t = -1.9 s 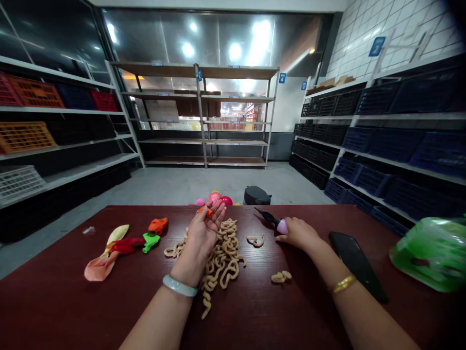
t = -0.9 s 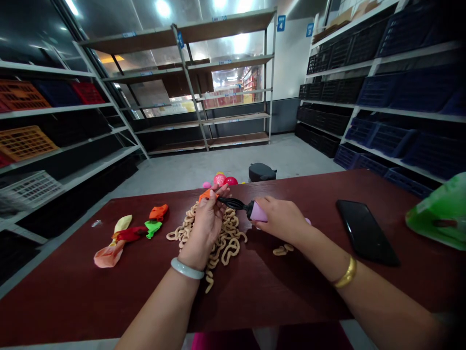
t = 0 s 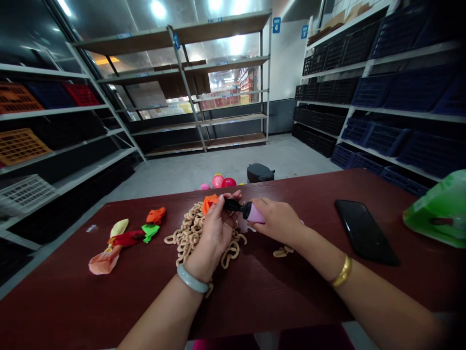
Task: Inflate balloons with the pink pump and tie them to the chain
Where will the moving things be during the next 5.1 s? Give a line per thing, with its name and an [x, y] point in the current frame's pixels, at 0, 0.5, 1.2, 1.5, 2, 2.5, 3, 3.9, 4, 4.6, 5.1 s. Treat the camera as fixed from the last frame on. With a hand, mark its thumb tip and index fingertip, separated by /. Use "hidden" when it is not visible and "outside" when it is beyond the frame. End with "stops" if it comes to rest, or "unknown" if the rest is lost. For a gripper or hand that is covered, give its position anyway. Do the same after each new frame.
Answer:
pink hand pump with black nozzle: [255, 213] [253, 214] [254, 214] [253, 212] [255, 213] [249, 218] stops
orange balloon: [210, 203] [158, 201] [193, 192] [158, 191] [167, 191] [122, 189] [156, 188] [128, 188] [147, 188] [138, 188] [134, 192]
left hand: [225, 196]/[229, 196] [179, 187]/[181, 192] [224, 196]/[225, 197] [191, 188]/[193, 193] [204, 191]/[208, 196] [171, 187]/[173, 194] [199, 192]/[199, 199] [178, 188]/[178, 196] [192, 191]/[191, 198] [190, 187]/[190, 194] [186, 190]/[184, 197]
right hand: [253, 222]/[252, 204] [250, 223]/[249, 203] [250, 222]/[249, 202] [250, 222]/[248, 200] [250, 222]/[249, 200] [245, 228]/[243, 205] [243, 230]/[245, 208] [245, 229]/[247, 208] [244, 229]/[245, 208] [242, 229]/[243, 206] [246, 227]/[247, 206]

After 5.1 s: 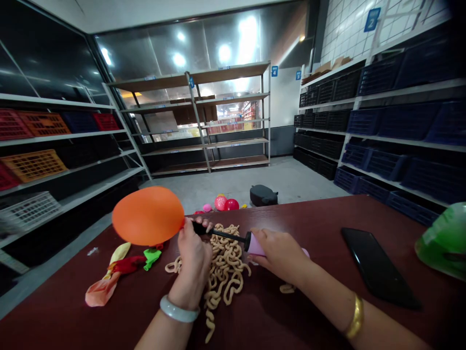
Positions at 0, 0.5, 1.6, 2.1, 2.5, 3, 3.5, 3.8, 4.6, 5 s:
pink hand pump with black nozzle: [255, 245] [249, 247] [249, 245] [253, 248] [251, 246] [249, 245] [250, 251] stops
orange balloon: [148, 216] [179, 209] [166, 208] [127, 215] [177, 214] [175, 202] [113, 212] [163, 210] [131, 211] [151, 207]
left hand: [194, 215]/[192, 221] [217, 218]/[216, 226] [211, 216]/[211, 223] [185, 215]/[184, 221] [222, 223]/[224, 223] [217, 215]/[218, 223] [178, 212]/[178, 220] [217, 219]/[217, 230] [196, 214]/[197, 223] [210, 216]/[212, 225]
right hand: [251, 256]/[253, 232] [244, 257]/[246, 232] [243, 256]/[245, 230] [249, 259]/[250, 234] [246, 257]/[248, 232] [243, 258]/[246, 232] [244, 262]/[245, 237] [241, 261]/[243, 235] [240, 266]/[242, 238] [239, 263]/[241, 235]

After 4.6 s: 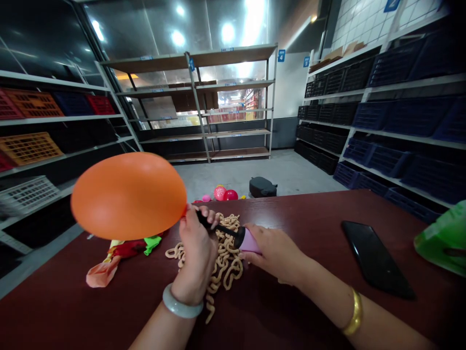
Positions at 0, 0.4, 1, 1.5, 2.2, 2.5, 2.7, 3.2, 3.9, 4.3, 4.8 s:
orange balloon: [129, 196] [150, 192] [134, 198] [134, 193] [162, 200] [150, 205] [93, 210] [144, 205] [87, 207] [159, 192] [98, 203]
left hand: [197, 202]/[198, 211] [212, 204]/[214, 213] [199, 205]/[198, 212] [205, 203]/[209, 212] [218, 212]/[218, 220] [216, 208]/[217, 216] [180, 200]/[184, 206] [212, 208]/[212, 216] [167, 196]/[170, 205] [214, 206]/[214, 215] [183, 198]/[185, 206]

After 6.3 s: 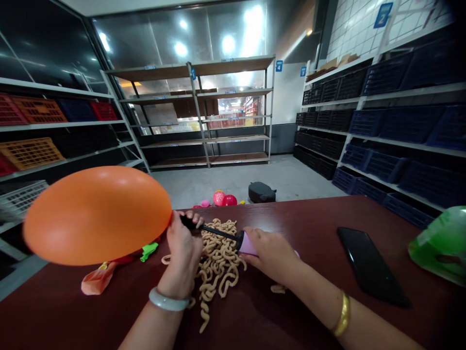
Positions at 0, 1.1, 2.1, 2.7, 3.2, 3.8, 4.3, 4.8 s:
orange balloon: [98, 215] [108, 208] [75, 218] [155, 196] [78, 221] [149, 195] [85, 222] [158, 206]
left hand: [181, 207]/[183, 215] [188, 207]/[189, 215] [168, 204]/[169, 213] [220, 216]/[220, 225] [168, 205]/[168, 212] [220, 216]/[219, 224] [168, 205]/[171, 211] [217, 216]/[218, 222]

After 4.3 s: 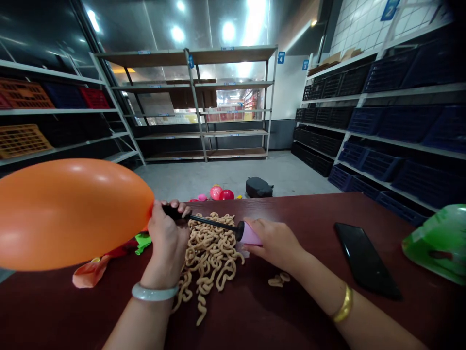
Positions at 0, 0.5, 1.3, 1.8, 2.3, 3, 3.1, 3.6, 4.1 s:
pink hand pump with black nozzle: [250, 234] [248, 236] [252, 237] [246, 238] [250, 238] [244, 236] [244, 237] [262, 224] [284, 217]
orange balloon: [71, 214] [152, 198] [76, 211] [117, 206] [68, 228] [129, 209] [135, 206] [114, 195] [152, 189]
left hand: [164, 198]/[166, 204] [216, 210]/[216, 217] [176, 198]/[178, 207] [221, 210]/[218, 218] [167, 198]/[171, 206] [214, 210]/[217, 216] [211, 210]/[216, 215] [192, 205]/[194, 212] [202, 204]/[201, 216]
right hand: [245, 246]/[245, 219] [242, 246]/[244, 221] [245, 247]/[247, 222] [238, 249]/[241, 222] [243, 250]/[245, 224] [241, 247]/[242, 224] [241, 248]/[241, 221] [258, 230]/[257, 210] [277, 220]/[280, 205]

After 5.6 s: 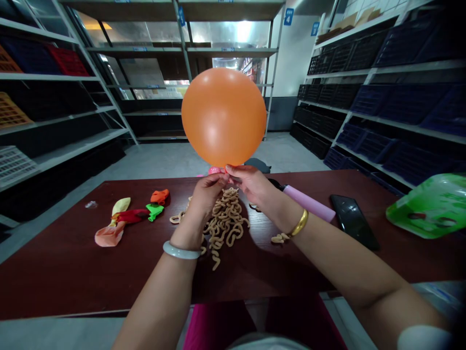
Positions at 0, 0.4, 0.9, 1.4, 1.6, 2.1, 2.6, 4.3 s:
orange balloon: [224, 117] [198, 112] [172, 131] [182, 136] [174, 134] [184, 136] [195, 133] [235, 126]
beige curly chain link: hidden hidden hidden [203, 177] [223, 179] [204, 177] [211, 172] [211, 168]
left hand: [230, 177]/[228, 179] [194, 167]/[193, 169] [187, 166]/[187, 169] [183, 165]/[183, 169] [188, 166]/[187, 168] [194, 166]/[195, 169] [202, 170]/[202, 173] [219, 169]/[214, 169]
right hand: [223, 167]/[222, 170] [210, 189]/[209, 189] [207, 215]/[207, 211] [205, 169]/[206, 172] [212, 159]/[220, 167] [204, 166]/[207, 176] [204, 165]/[202, 167] [207, 169]/[207, 173]

